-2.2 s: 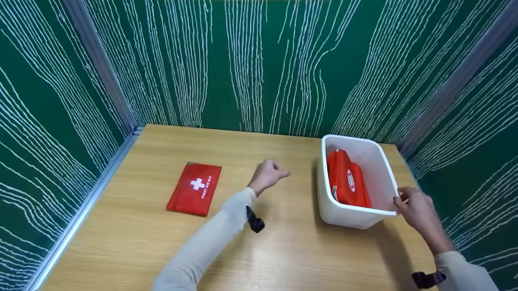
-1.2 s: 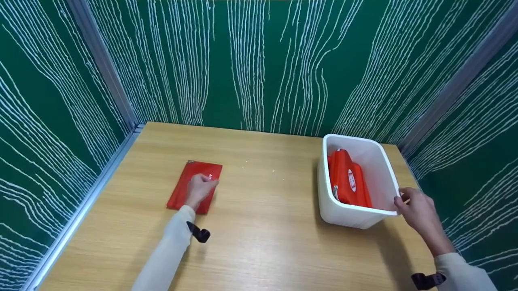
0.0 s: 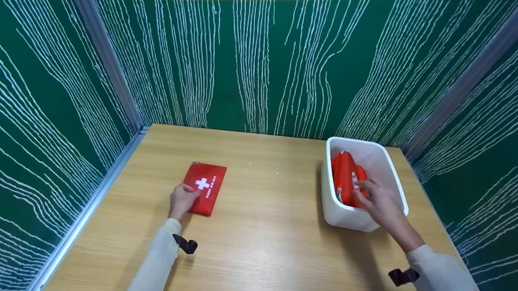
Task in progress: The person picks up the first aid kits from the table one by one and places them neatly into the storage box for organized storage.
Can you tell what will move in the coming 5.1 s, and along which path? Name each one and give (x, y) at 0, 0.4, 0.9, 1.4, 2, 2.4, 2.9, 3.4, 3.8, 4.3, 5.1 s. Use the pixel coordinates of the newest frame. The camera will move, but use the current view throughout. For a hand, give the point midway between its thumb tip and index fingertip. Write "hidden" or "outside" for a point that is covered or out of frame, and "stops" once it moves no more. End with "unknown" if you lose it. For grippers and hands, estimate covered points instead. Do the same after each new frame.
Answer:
red first aid pouch with white cross: (201, 188) (201, 188) (201, 188) (201, 188) (201, 188) (201, 188) (203, 187) (213, 187) (219, 183) (227, 177) (253, 158)
left hand: (207, 189) (207, 190) (208, 189) (204, 189) (199, 190) (198, 192) (200, 193) (207, 192) (214, 185) (224, 177) (248, 157)
right hand: (363, 189) (354, 195) (352, 197) (363, 193) (397, 194) (408, 197) stops

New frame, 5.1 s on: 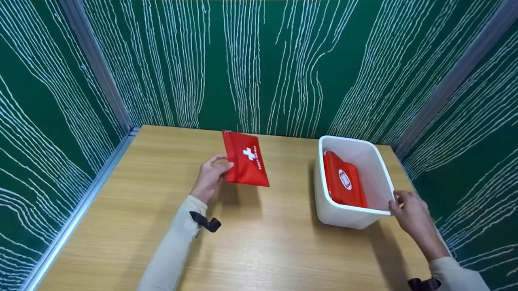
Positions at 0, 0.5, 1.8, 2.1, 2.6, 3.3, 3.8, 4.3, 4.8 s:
red first aid pouch with white cross: (245, 158) (261, 155) (298, 155) (309, 158) (322, 166) (330, 169) (335, 173) (356, 182) (356, 182)
left hand: (241, 158) (256, 152) (295, 148) (308, 149) (321, 156) (329, 163) (329, 170) (331, 173) (311, 169)

